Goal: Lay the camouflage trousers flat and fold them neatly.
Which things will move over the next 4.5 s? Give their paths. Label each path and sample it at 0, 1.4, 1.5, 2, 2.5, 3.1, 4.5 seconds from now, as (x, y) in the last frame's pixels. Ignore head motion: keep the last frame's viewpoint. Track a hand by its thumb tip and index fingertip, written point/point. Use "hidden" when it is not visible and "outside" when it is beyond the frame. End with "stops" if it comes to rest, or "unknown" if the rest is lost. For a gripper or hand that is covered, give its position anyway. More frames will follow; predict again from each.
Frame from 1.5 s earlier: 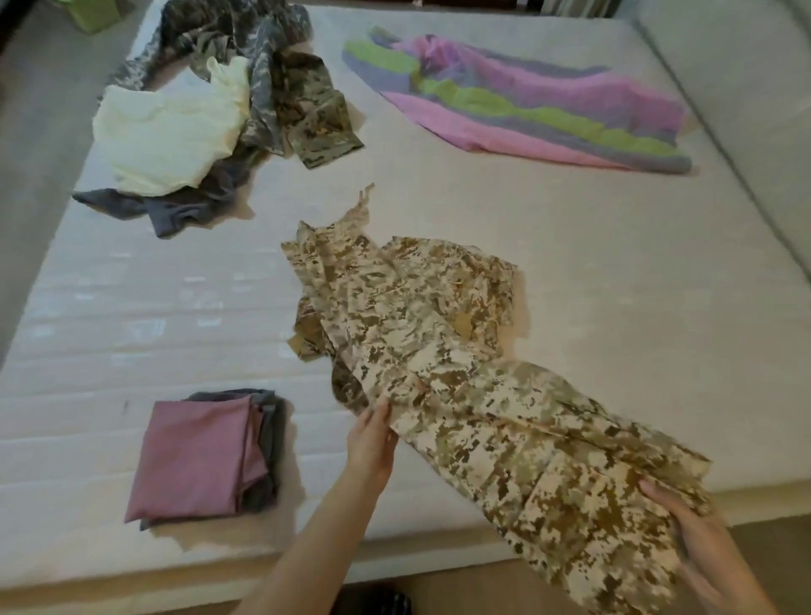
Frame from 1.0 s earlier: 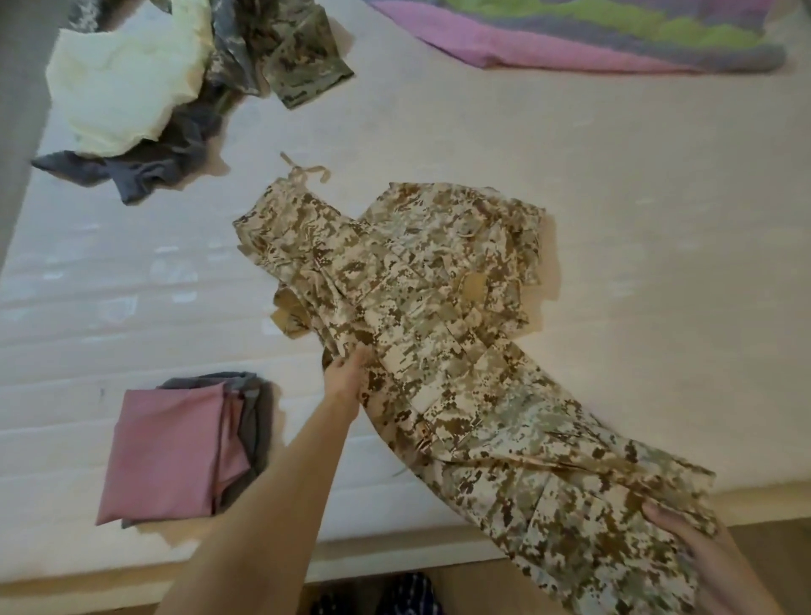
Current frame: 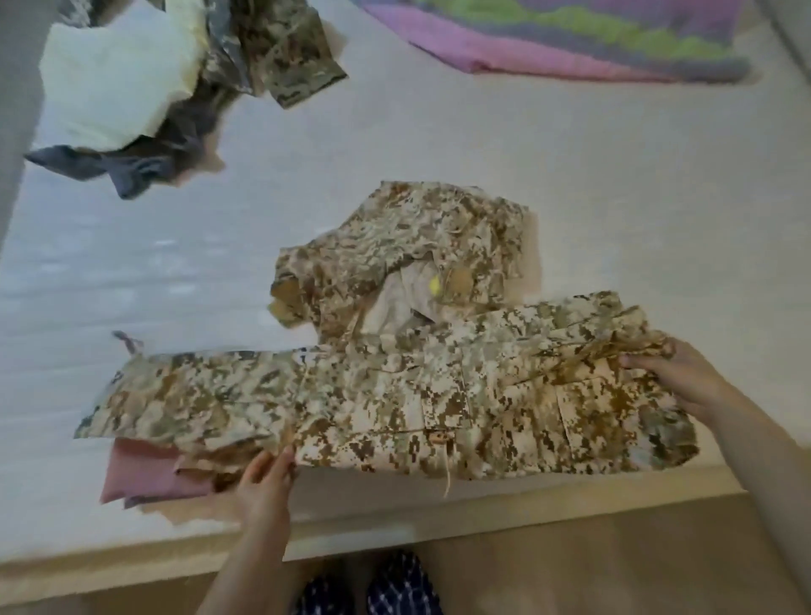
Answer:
desert camouflage trousers: (412, 399) (435, 407) (442, 414) (433, 413) (416, 401) (442, 399) (481, 383)
left hand: (293, 455)/(276, 455) (242, 473)/(237, 456) (225, 531)/(214, 523) (340, 381)/(339, 359) (307, 384)/(299, 391) (412, 380)/(415, 354) (485, 405)/(479, 378)
right hand: (617, 360)/(619, 342) (464, 468)/(463, 471) (466, 498)/(468, 499) (507, 352)/(502, 337) (518, 333)/(521, 331) (645, 315)/(675, 336) (681, 406)/(700, 436)

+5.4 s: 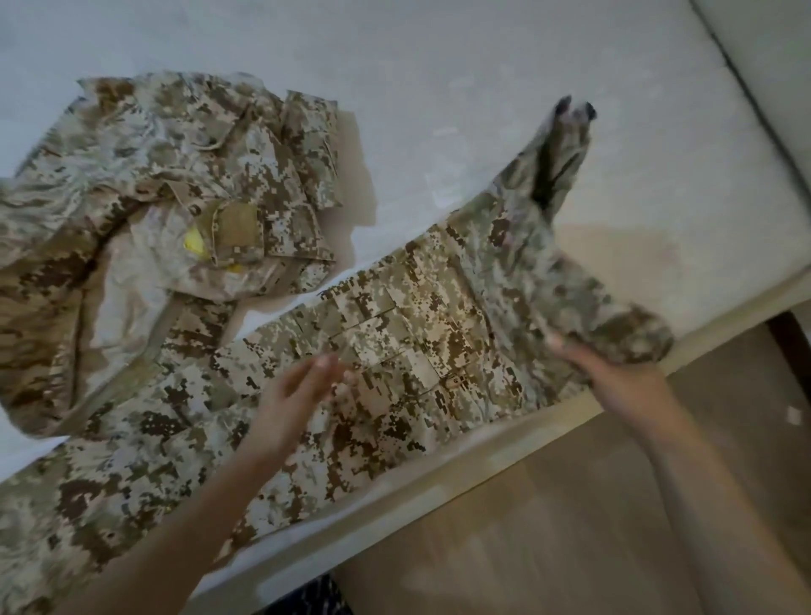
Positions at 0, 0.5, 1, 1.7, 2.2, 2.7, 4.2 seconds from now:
desert camouflage trousers: (355, 380) (284, 435) (307, 408) (278, 416) (259, 431) (214, 456) (328, 392)
left hand: (329, 361)/(347, 357) (321, 335)/(300, 348) (291, 380)/(280, 359) (39, 565)/(68, 572) (44, 607)/(21, 565) (14, 592)/outside (153, 444)/(142, 420)
right hand: (549, 331)/(558, 300) (390, 487)/(390, 406) (395, 386)/(409, 338) (200, 531)/(216, 465) (176, 542)/(212, 467) (24, 584)/(127, 487) (255, 456)/(246, 407)

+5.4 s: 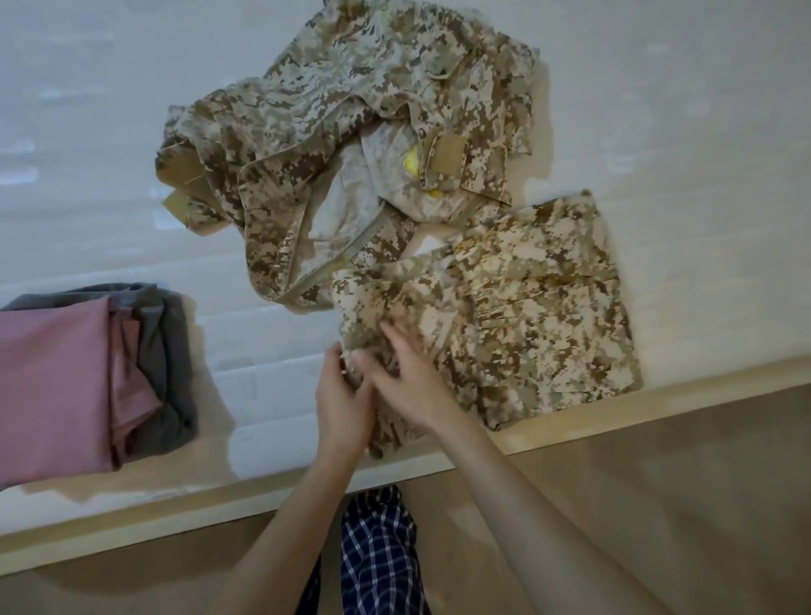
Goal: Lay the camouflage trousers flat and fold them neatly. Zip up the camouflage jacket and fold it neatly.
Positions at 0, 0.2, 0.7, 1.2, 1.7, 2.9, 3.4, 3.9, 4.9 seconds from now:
desert camouflage trousers: (494, 323) (457, 335) (465, 337) (477, 336) (340, 466) outside outside stops
left hand: (370, 363)/(363, 340) (352, 433)/(351, 387) (393, 375)/(380, 357) (438, 325)/(413, 328) (301, 436)/(273, 411) outside (195, 349)/(204, 315) (299, 316)/(308, 298) unknown
right hand: (350, 349)/(379, 314) (303, 375)/(327, 362) (495, 302)/(503, 288) (509, 308)/(540, 303) (400, 461)/(429, 414) (260, 305)/(302, 279) (400, 172)/(459, 126) (458, 179)/(457, 157) unknown

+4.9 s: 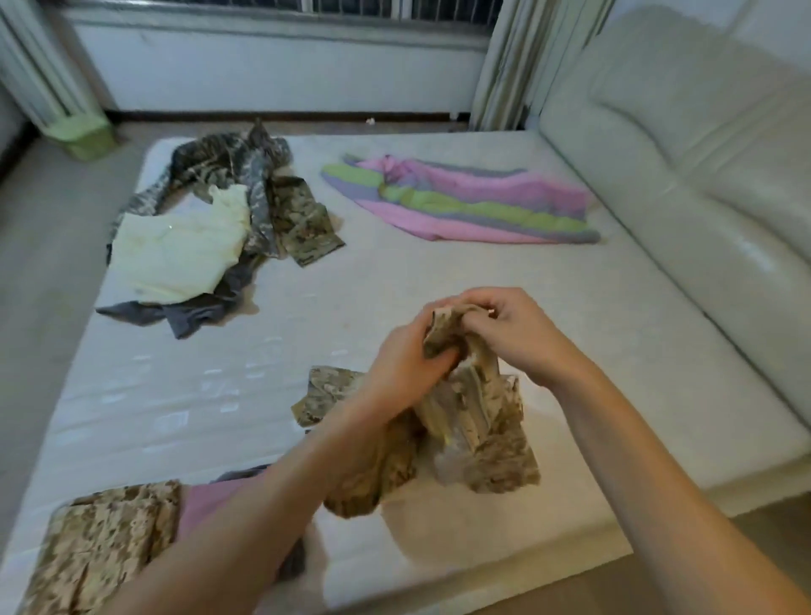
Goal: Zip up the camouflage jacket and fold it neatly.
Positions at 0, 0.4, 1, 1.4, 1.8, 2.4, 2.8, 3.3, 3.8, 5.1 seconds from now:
desert camouflage jacket: (437, 412) (414, 353) (458, 372) (472, 388) (429, 434) (416, 384) (407, 431) stops
left hand: (460, 347)/(460, 306) (459, 94)/(475, 75) (444, 341)/(380, 256) (277, 275)/(304, 268) (329, 297)/(311, 302) (370, 243)/(369, 228) (339, 503)/(330, 488) (367, 512)/(372, 479) (323, 539)/(319, 525) (400, 539)/(405, 539)
right hand: (460, 322)/(440, 324) (441, 384)/(501, 317) (549, 93)/(554, 95) (695, 201)/(715, 238) (683, 345)/(697, 336) (467, 265)/(478, 258) (449, 492)/(455, 502) (481, 462)/(479, 463) (444, 537)/(425, 514) (506, 472)/(500, 467)

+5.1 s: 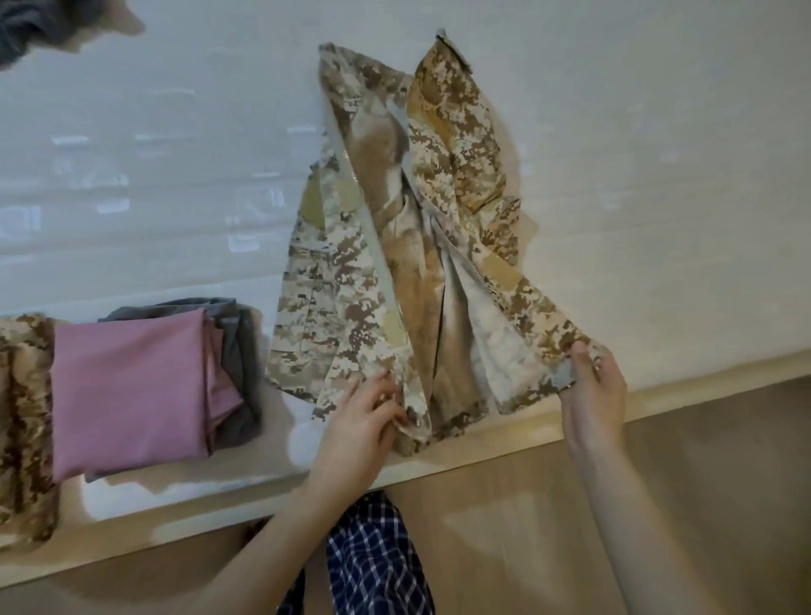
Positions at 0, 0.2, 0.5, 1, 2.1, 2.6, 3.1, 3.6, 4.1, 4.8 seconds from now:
desert camouflage jacket: (418, 260) (418, 258) (402, 258) (396, 254) (398, 256) (402, 257) (402, 257) (401, 257) (401, 257) (385, 251)
left hand: (395, 421)/(403, 420) (375, 445)/(387, 420) (318, 408)/(304, 389) (247, 388)/(245, 384) (418, 320)/(420, 326) (433, 320)/(432, 327) (427, 321)/(438, 325) (442, 330)/(437, 333) (418, 334)/(418, 339) (369, 343)/(365, 352)
right hand: (574, 344)/(567, 337) (587, 340)/(577, 336) (495, 369)/(487, 361) (527, 367)/(521, 352) (463, 401)/(469, 409) (473, 399)/(477, 405) (475, 394)/(476, 399) (487, 403)/(482, 402) (410, 307)/(413, 326) (353, 319)/(376, 335)

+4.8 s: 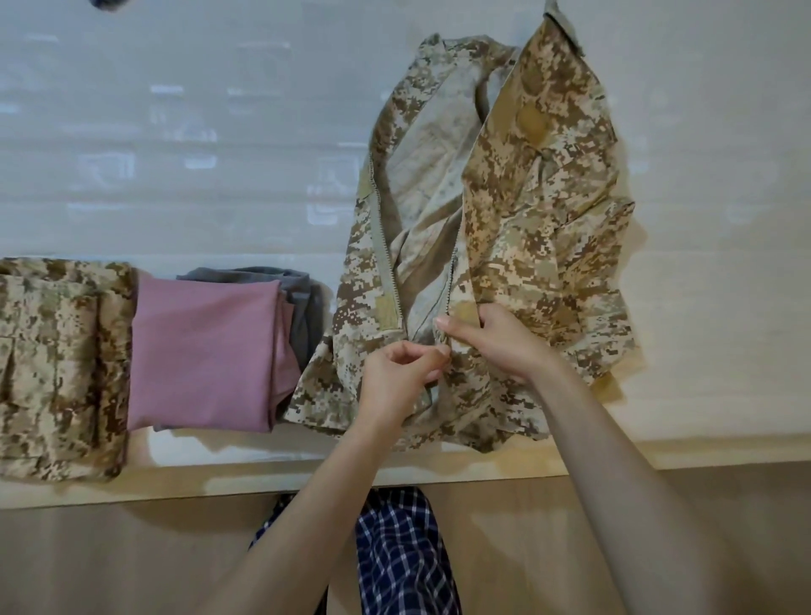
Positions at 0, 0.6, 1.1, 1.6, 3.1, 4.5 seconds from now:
left hand: (448, 346)/(442, 356) (438, 343)/(431, 355) (395, 334)/(368, 322) (411, 305)/(369, 280) (370, 310)/(392, 312) (448, 314)/(447, 316)
right hand: (434, 316)/(457, 338) (430, 323)/(451, 348) (438, 321)/(446, 332) (441, 324)/(449, 333) (447, 320)/(460, 341) (466, 312)/(482, 323)

